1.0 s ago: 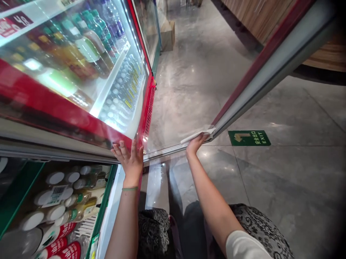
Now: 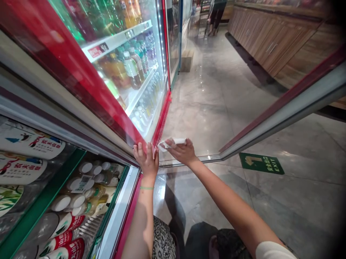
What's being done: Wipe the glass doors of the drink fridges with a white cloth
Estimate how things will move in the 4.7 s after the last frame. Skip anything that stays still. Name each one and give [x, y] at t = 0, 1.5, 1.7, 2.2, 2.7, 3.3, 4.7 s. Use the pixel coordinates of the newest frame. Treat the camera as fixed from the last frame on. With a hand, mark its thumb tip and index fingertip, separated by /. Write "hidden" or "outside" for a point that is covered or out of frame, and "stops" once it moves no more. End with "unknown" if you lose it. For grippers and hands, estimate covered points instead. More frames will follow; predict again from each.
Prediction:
white cloth: [172, 144] [277, 106] [249, 125] [316, 95] outside hidden hidden
left hand: [157, 150]/[149, 142] [185, 133]/[171, 110] [191, 130]/[178, 105] [192, 128]/[175, 102] [179, 86]/outside unknown
right hand: [169, 150]/[162, 147] [239, 123]/[244, 103] [232, 130]/[230, 116] [264, 113]/[285, 88] [272, 35]/outside unknown

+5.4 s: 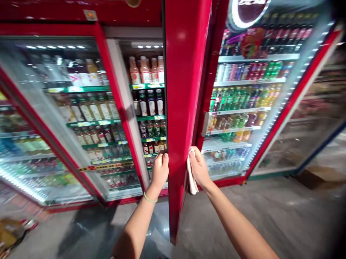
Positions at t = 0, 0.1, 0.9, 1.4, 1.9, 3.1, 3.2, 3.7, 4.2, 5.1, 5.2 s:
white cloth: [192, 175] [175, 169] [132, 131] [140, 117] [162, 76] [119, 46] [122, 40] [142, 40] [157, 45] [190, 40] [185, 48]
red-framed glass fridge door: [187, 151] [179, 148] [164, 132] [162, 135] [164, 123] stops
left hand: [165, 152]/[170, 158] [154, 151]/[158, 152] [122, 129]/[124, 126] [122, 108]/[124, 105] [141, 81]/[139, 71] [138, 89]/[134, 79] [138, 89]/[134, 79] [139, 89]/[135, 79] [142, 88]/[138, 77] [162, 88]/[162, 78] [162, 88]/[162, 78]
right hand: [189, 152]/[183, 154] [171, 147]/[167, 150] [129, 122]/[130, 125] [137, 107]/[138, 112] [160, 69]/[157, 65] [121, 53]/[114, 45] [123, 52]/[116, 42] [140, 53]/[135, 43] [154, 57]/[150, 45] [182, 50]/[184, 36] [182, 54]/[183, 40]

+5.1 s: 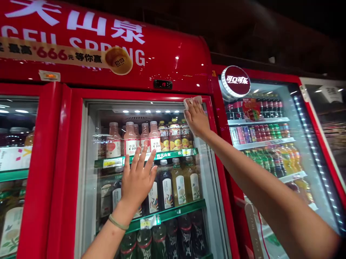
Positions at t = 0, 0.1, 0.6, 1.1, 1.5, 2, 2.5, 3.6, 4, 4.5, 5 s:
white cloth: [193, 104] [188, 112] [203, 110] [176, 120] [160, 116] [104, 123] [92, 117] [94, 154] [135, 136] [162, 144] [194, 139]
left hand: [155, 167]/[156, 151] [156, 167]/[157, 151] [155, 167]/[157, 151] [141, 172]/[139, 157] [112, 196]/[118, 177] [95, 216]/[105, 195] [92, 220]/[102, 199] [85, 229]/[98, 216] [90, 226]/[100, 212] [131, 210]/[137, 194] [147, 201]/[152, 186]
right hand: [184, 114]/[184, 101] [185, 118]/[183, 105] [196, 117]/[197, 105] [169, 131]/[168, 117] [145, 127]/[148, 111] [100, 135]/[92, 122] [84, 134]/[82, 119] [91, 170]/[80, 156] [127, 154]/[122, 138] [157, 159]/[149, 145] [190, 148]/[188, 134]

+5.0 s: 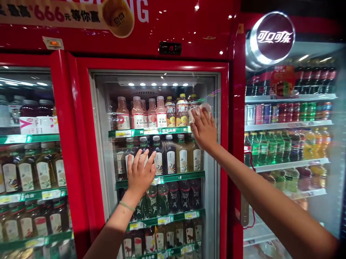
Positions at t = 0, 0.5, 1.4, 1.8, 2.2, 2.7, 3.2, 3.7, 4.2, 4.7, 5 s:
white cloth: [200, 114] [209, 122] [192, 141] [178, 137] [177, 141] [136, 149] [113, 140] [109, 159] [120, 173] [140, 174] [151, 160]
left hand: [152, 164]/[156, 153] [151, 164]/[156, 153] [150, 165]/[155, 154] [148, 166]/[153, 156] [127, 171]/[133, 161] [92, 170]/[100, 163] [84, 173]/[92, 166] [80, 181]/[88, 172] [83, 183]/[89, 176] [93, 179]/[98, 174] [126, 170]/[129, 161]
right hand: [195, 123]/[194, 108] [200, 135]/[197, 122] [190, 150]/[186, 139] [175, 150]/[169, 137] [168, 153]/[165, 139] [136, 158]/[128, 144] [110, 153]/[101, 140] [104, 174]/[98, 159] [118, 184]/[113, 170] [137, 181]/[128, 170] [149, 173]/[143, 160]

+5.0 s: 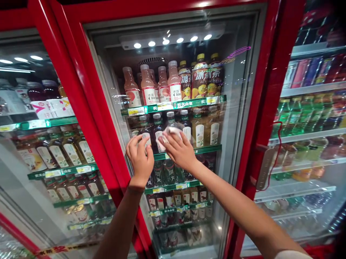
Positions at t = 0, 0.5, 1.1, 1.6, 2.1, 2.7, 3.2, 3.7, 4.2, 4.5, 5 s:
white cloth: [170, 135] [199, 138] [239, 118] [244, 124] [232, 133] [234, 117] [185, 131] [162, 144] [156, 144] [145, 159] [138, 167]
left hand: [147, 146]/[149, 138] [164, 143]/[161, 133] [164, 144]/[159, 133] [165, 144]/[160, 133] [165, 144]/[159, 133] [164, 145]/[161, 134] [160, 149]/[160, 138] [139, 163]/[142, 152] [127, 182]/[134, 174] [123, 183]/[122, 173] [123, 183]/[119, 171]
right hand: [169, 148]/[163, 136] [195, 146]/[190, 136] [228, 131]/[238, 115] [231, 134]/[243, 119] [225, 141]/[228, 127] [218, 130]/[226, 114] [181, 142]/[178, 129] [161, 153]/[151, 144] [152, 156]/[146, 144] [143, 168]/[133, 159] [138, 177]/[130, 168]

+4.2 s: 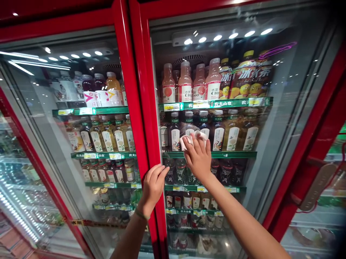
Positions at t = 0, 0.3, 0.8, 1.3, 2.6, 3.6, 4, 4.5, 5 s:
white cloth: [193, 141] [179, 154] [169, 161] [173, 170] [235, 158] [277, 168] [277, 171] [242, 172] [219, 160]
left hand: [161, 174]/[169, 167] [157, 174]/[157, 164] [156, 174]/[154, 162] [155, 176]/[154, 163] [197, 176]/[194, 163] [222, 177]/[208, 164] [226, 178]/[213, 165] [210, 181]/[200, 169] [190, 179]/[187, 166]
right hand: [186, 152]/[184, 139] [175, 163]/[169, 152] [167, 171]/[163, 161] [172, 176]/[164, 168] [223, 166]/[229, 154] [263, 175]/[267, 162] [262, 175]/[272, 162] [236, 180]/[235, 168] [211, 173]/[211, 159]

